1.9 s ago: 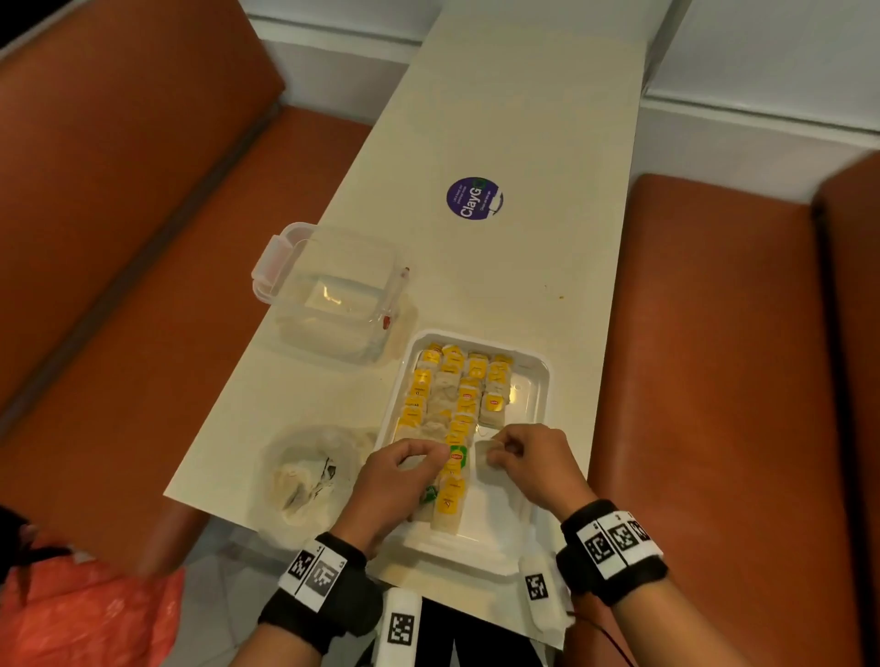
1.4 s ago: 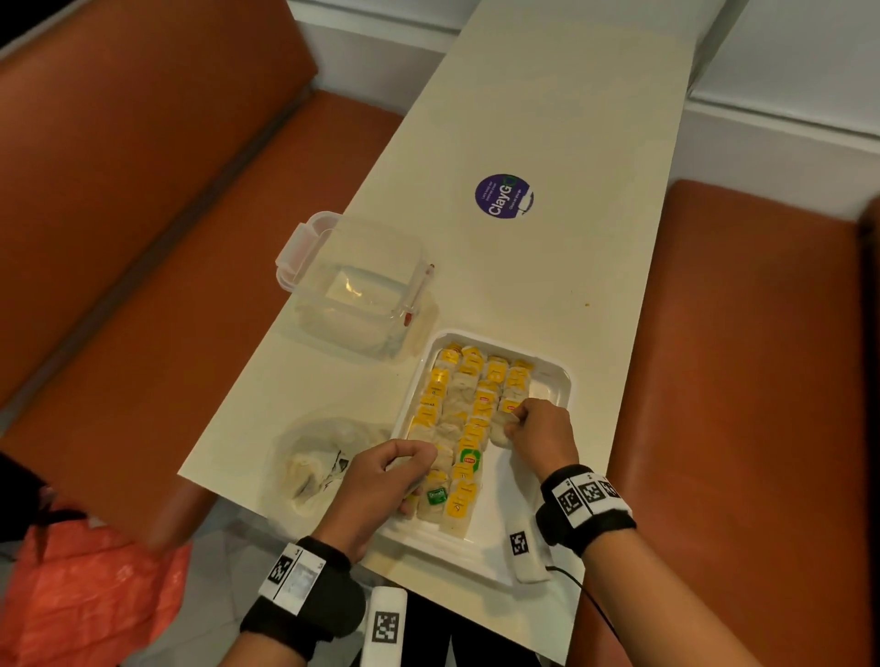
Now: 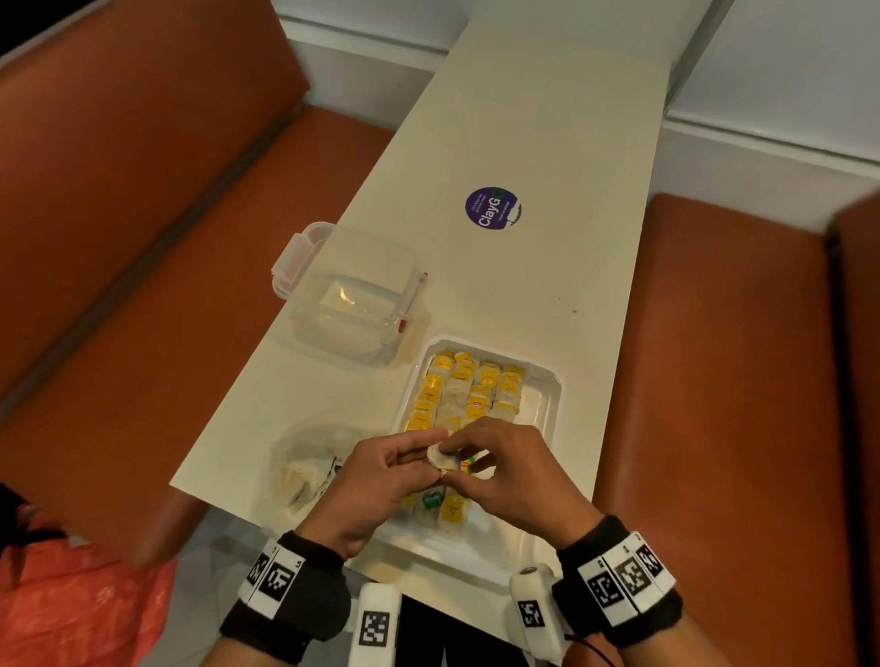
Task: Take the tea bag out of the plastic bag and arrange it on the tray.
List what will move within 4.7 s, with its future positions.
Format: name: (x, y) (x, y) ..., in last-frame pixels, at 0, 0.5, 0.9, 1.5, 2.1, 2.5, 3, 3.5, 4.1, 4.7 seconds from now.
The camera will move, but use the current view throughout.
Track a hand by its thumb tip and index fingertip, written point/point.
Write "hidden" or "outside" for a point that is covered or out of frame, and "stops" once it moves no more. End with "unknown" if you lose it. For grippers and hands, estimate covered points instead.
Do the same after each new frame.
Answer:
yellow-tagged tea bag: (443, 457) (451, 444) (479, 458) (495, 447) (498, 431) (498, 429) (498, 426) (498, 426) hidden hidden
yellow-tagged tea bag: hidden (439, 458) (444, 468) (429, 477) (422, 462) (432, 466) (480, 466) (492, 452) (499, 434) (495, 439)
left hand: (434, 472)/(443, 431) (448, 455)/(449, 429) (441, 469)/(451, 443) (440, 518)/(443, 470) (424, 468)/(435, 465) (434, 464)/(442, 462) (401, 466)/(409, 463) (315, 505)/(310, 468) (290, 496)/(299, 463) (288, 502)/(281, 466)
right hand: (442, 473)/(439, 449) (464, 445)/(459, 442) (479, 445)/(476, 452) (506, 444)/(492, 444) (506, 432)/(499, 432) (470, 426)/(473, 413) (485, 457)/(491, 459) (496, 441)/(498, 443) (495, 433)/(506, 419) (313, 503)/(301, 478)

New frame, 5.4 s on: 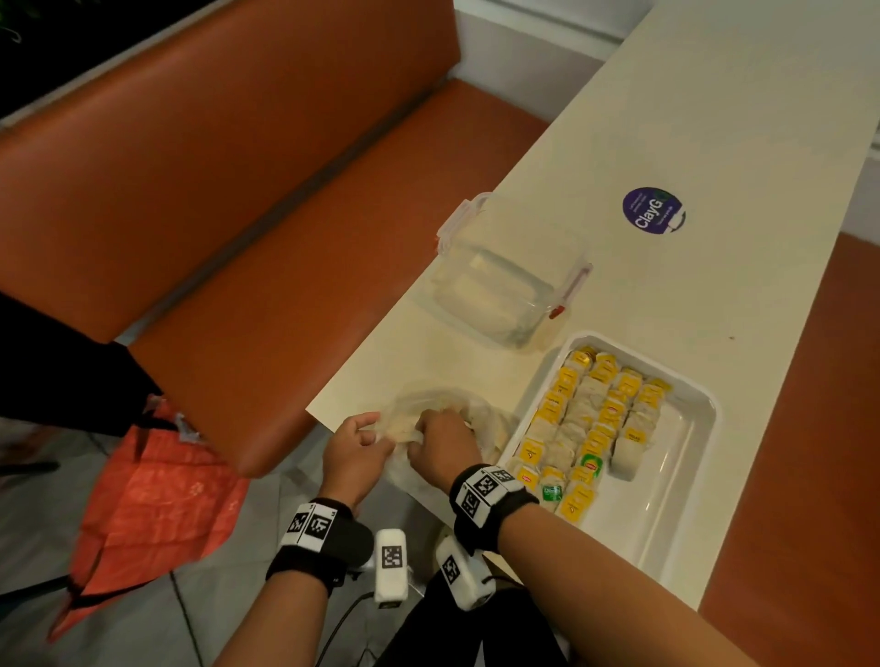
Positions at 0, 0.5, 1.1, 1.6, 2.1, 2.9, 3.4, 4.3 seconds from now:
clear plastic bag: (424, 429) (422, 429) (412, 442) (444, 450) (458, 434) (446, 431) stops
bunch of tea bags: (404, 430) (406, 437) (422, 422) hidden hidden (432, 436) (436, 441) (475, 437)
yellow-tagged tea bag: hidden hidden hidden hidden hidden (440, 405) (442, 406) (651, 495)
left hand: (389, 438)/(379, 417) (390, 440)/(382, 418) (378, 412)/(372, 400) (434, 423)/(432, 415) (459, 424)/(462, 410) (445, 425)/(446, 435) (442, 429)/(464, 410) (479, 426)/(487, 423)
right hand: (414, 441)/(421, 432) (419, 450)/(421, 428) (428, 415)/(432, 427) (459, 410)/(470, 374) (491, 389)/(482, 392) (449, 439)/(436, 386) (450, 402)/(447, 385) (660, 483)/(626, 470)

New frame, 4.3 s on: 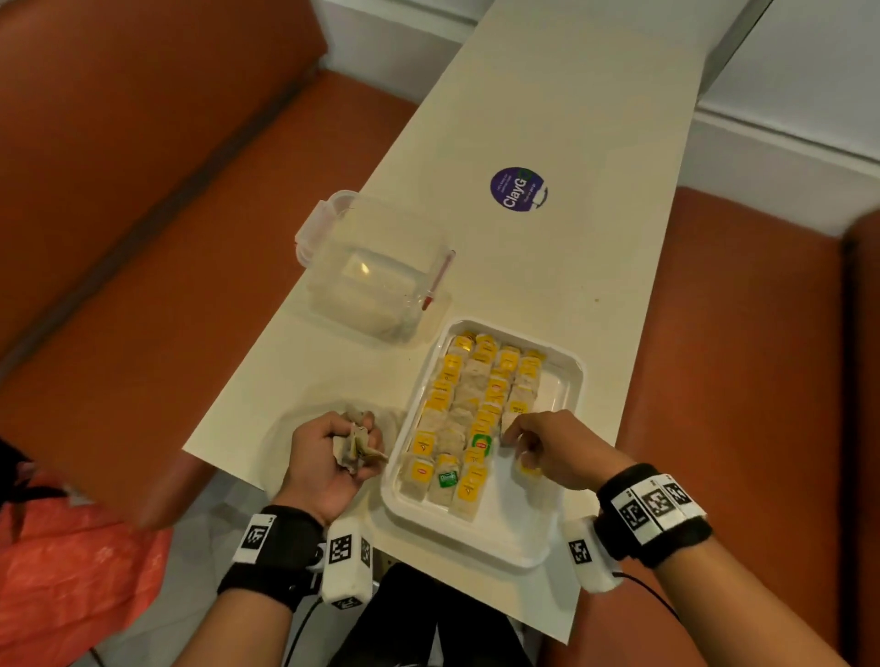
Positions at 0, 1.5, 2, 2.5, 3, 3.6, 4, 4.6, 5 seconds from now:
bunch of tea bags: (357, 444) (381, 444) (404, 444) (408, 455) (408, 455) (406, 454) (409, 453) (422, 456) (407, 469)
yellow-tagged tea bag: (528, 463) (503, 439) (505, 438) stops
yellow-tagged tea bag: hidden hidden (438, 446) (511, 458) (509, 490) (504, 451) (505, 447) hidden hidden
yellow-tagged tea bag: hidden hidden hidden hidden hidden hidden hidden (442, 452) (469, 441)
left hand: (354, 434)/(362, 429) (382, 432)/(393, 423) (409, 429)/(426, 426) (409, 439)/(423, 431) (411, 441)/(426, 432) (409, 438)/(423, 428) (413, 439)/(427, 428) (437, 430)/(451, 423) (424, 441)/(441, 434)
right hand: (538, 450)/(509, 444) (516, 434)/(498, 430) (438, 489)/(437, 423) (511, 451)/(505, 455) (518, 494)/(511, 486) (512, 443)/(502, 443) (503, 455)/(500, 438) (455, 474)/(443, 453) (485, 439)/(486, 438)

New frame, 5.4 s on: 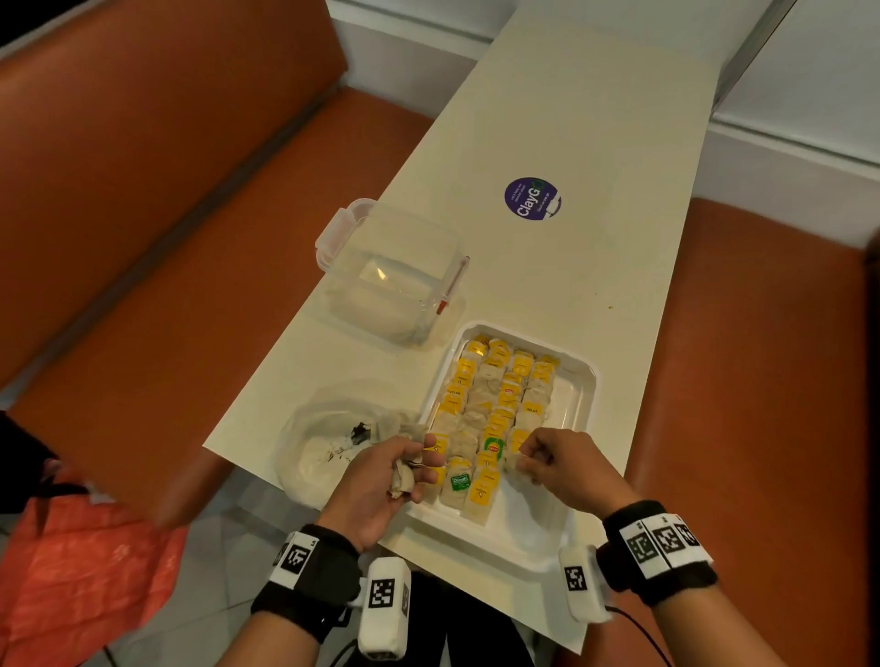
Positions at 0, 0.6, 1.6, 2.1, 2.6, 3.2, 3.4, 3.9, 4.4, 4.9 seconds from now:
bunch of tea bags: (403, 474) (468, 471) (474, 458) (463, 448) hidden hidden hidden (447, 467) hidden hidden
yellow-tagged tea bag: (518, 465) (500, 494) (508, 465) (512, 452) (512, 452) (512, 452) (512, 452) (512, 452) (512, 452) (504, 445)
yellow-tagged tea bag: hidden hidden (489, 456) (469, 438) (494, 469) (505, 474) (509, 473) (526, 491) (514, 472) (516, 465)
left hand: (421, 450)/(437, 444) (478, 497)/(495, 479) (490, 449)/(492, 466) (469, 435)/(473, 450) (494, 466)/(495, 482) (510, 476)/(516, 489) (513, 475)/(517, 491) (479, 470)/(483, 465) (480, 457)/(485, 454) (503, 446)/(492, 436)
right hand: (518, 462)/(525, 464) (498, 490)/(499, 484) (500, 491)/(498, 482) (507, 508)/(501, 501) (502, 459)/(508, 450) (506, 481)/(528, 417) (507, 485)/(509, 451) (524, 485)/(524, 482) (525, 468)/(517, 465) (526, 464)/(524, 457)

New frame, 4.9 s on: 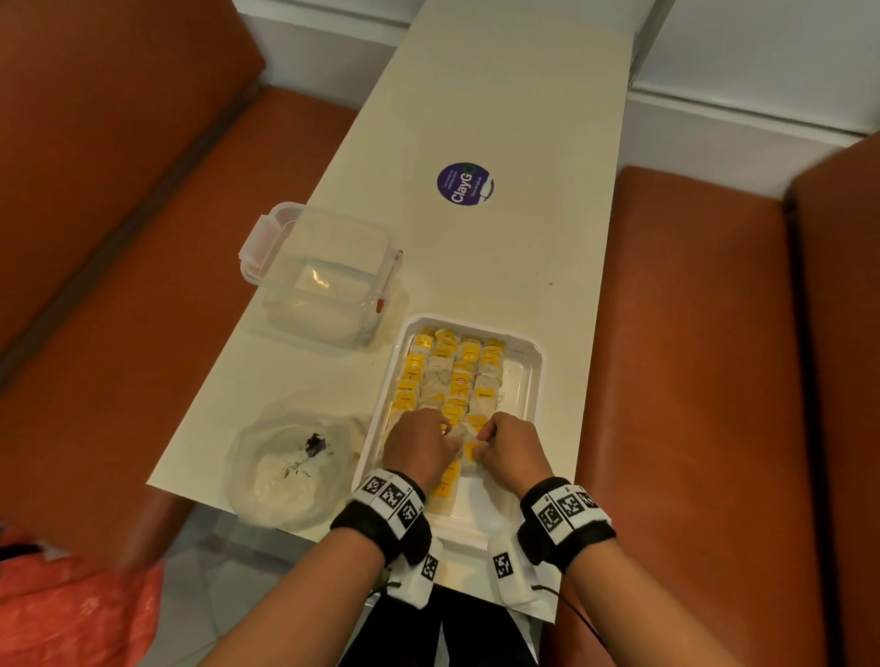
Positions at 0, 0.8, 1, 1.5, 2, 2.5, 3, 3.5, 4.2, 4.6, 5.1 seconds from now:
yellow-tagged tea bag: (457, 435) (441, 453) (455, 470) (472, 480) (471, 466) hidden hidden hidden (474, 456) (474, 456) hidden
pale tea bag: hidden hidden hidden hidden hidden hidden (412, 460) (430, 456) (484, 500) (476, 508) (470, 482)
left hand: (459, 436)/(448, 427) (437, 447)/(448, 452) (450, 458)/(458, 466) (423, 454)/(438, 447) (419, 457)/(432, 454) (408, 417)/(437, 441) (383, 404)/(446, 421) (418, 425)/(450, 441) (428, 457)/(434, 464) (416, 454)/(422, 462) (421, 449)/(425, 458)
right hand: (484, 450)/(481, 443) (462, 453)/(433, 428) (465, 464)/(453, 464) (468, 485)/(466, 480) (482, 462)/(476, 466) (441, 467)/(444, 427) (394, 477)/(411, 454) (440, 445)/(435, 455) (473, 487)/(476, 488) (476, 501)/(470, 498) (478, 472)/(469, 466)

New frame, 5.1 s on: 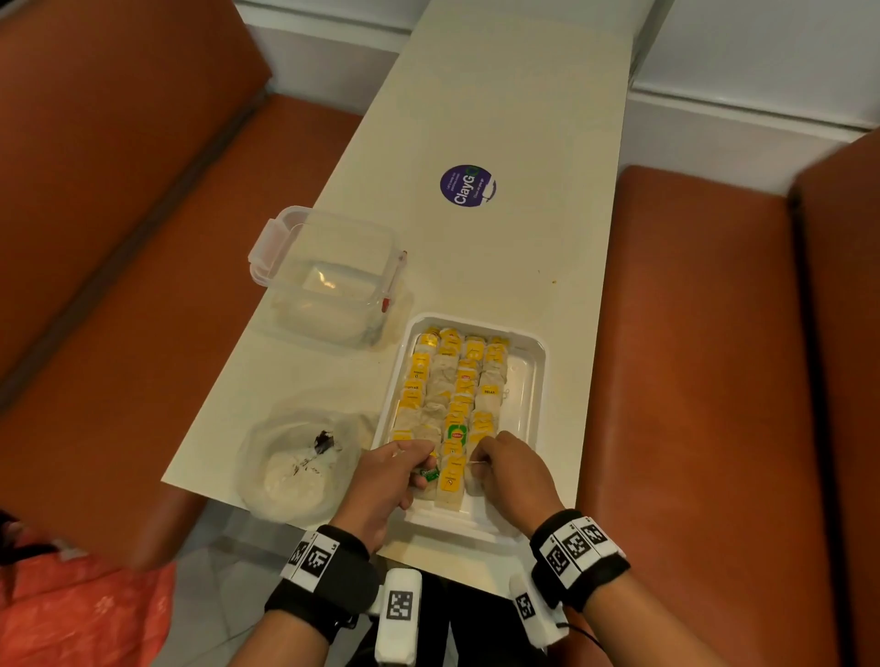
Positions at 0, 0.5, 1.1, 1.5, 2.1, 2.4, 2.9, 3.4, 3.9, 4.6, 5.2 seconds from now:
clear plastic bag: (300, 465) (300, 465) (300, 465) (300, 465) (300, 465) (300, 465) (300, 465) (309, 466) (317, 457) (323, 455) (319, 449)
yellow-tagged tea bag: hidden hidden (423, 470) (434, 475) (470, 480) (481, 499) (475, 487) (473, 494) (478, 493) (476, 489) hidden
left hand: (427, 445)/(430, 453) (426, 448)/(430, 456) (395, 407)/(463, 435) (435, 430)/(473, 444) (466, 481)/(463, 471) (434, 464)/(439, 454) (319, 445)/(320, 435) (334, 482)/(313, 443) (353, 490)/(336, 440) (341, 474)/(345, 445) (349, 460)/(353, 446)
right hand: (483, 467)/(474, 462) (486, 473)/(482, 454) (439, 480)/(438, 438) (452, 463)/(445, 458) (474, 481)/(472, 459) (487, 498)/(471, 492) (478, 482)/(466, 477) (480, 487)/(477, 483) (484, 487)/(470, 492) (477, 500)/(467, 485) (355, 444)/(375, 417)

